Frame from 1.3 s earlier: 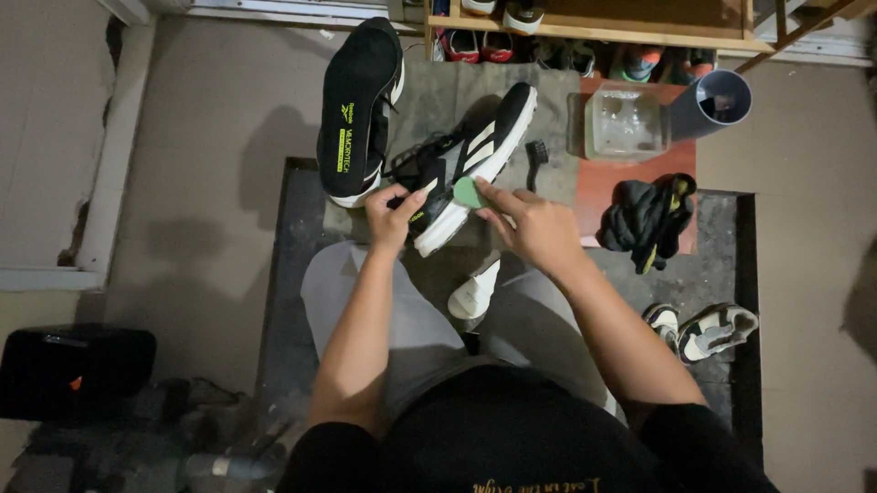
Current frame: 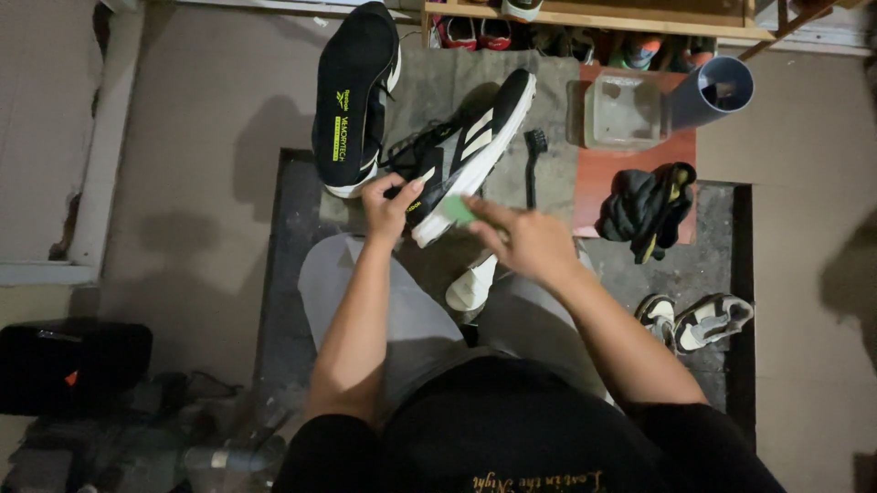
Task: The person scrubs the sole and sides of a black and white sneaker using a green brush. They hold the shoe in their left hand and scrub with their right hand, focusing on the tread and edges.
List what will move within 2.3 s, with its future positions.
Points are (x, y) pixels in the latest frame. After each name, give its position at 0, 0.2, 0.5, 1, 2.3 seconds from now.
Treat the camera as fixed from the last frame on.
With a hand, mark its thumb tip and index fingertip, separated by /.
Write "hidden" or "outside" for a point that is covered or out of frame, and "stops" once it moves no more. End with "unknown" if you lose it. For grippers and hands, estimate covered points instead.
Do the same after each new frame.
green scrubbing brush: (458, 211) (492, 172) (475, 186) (481, 173) (424, 245)
right hand: (473, 226)/(469, 205) (506, 197)/(504, 166) (485, 207)/(486, 178) (483, 202)/(482, 174) (442, 255)/(435, 230)

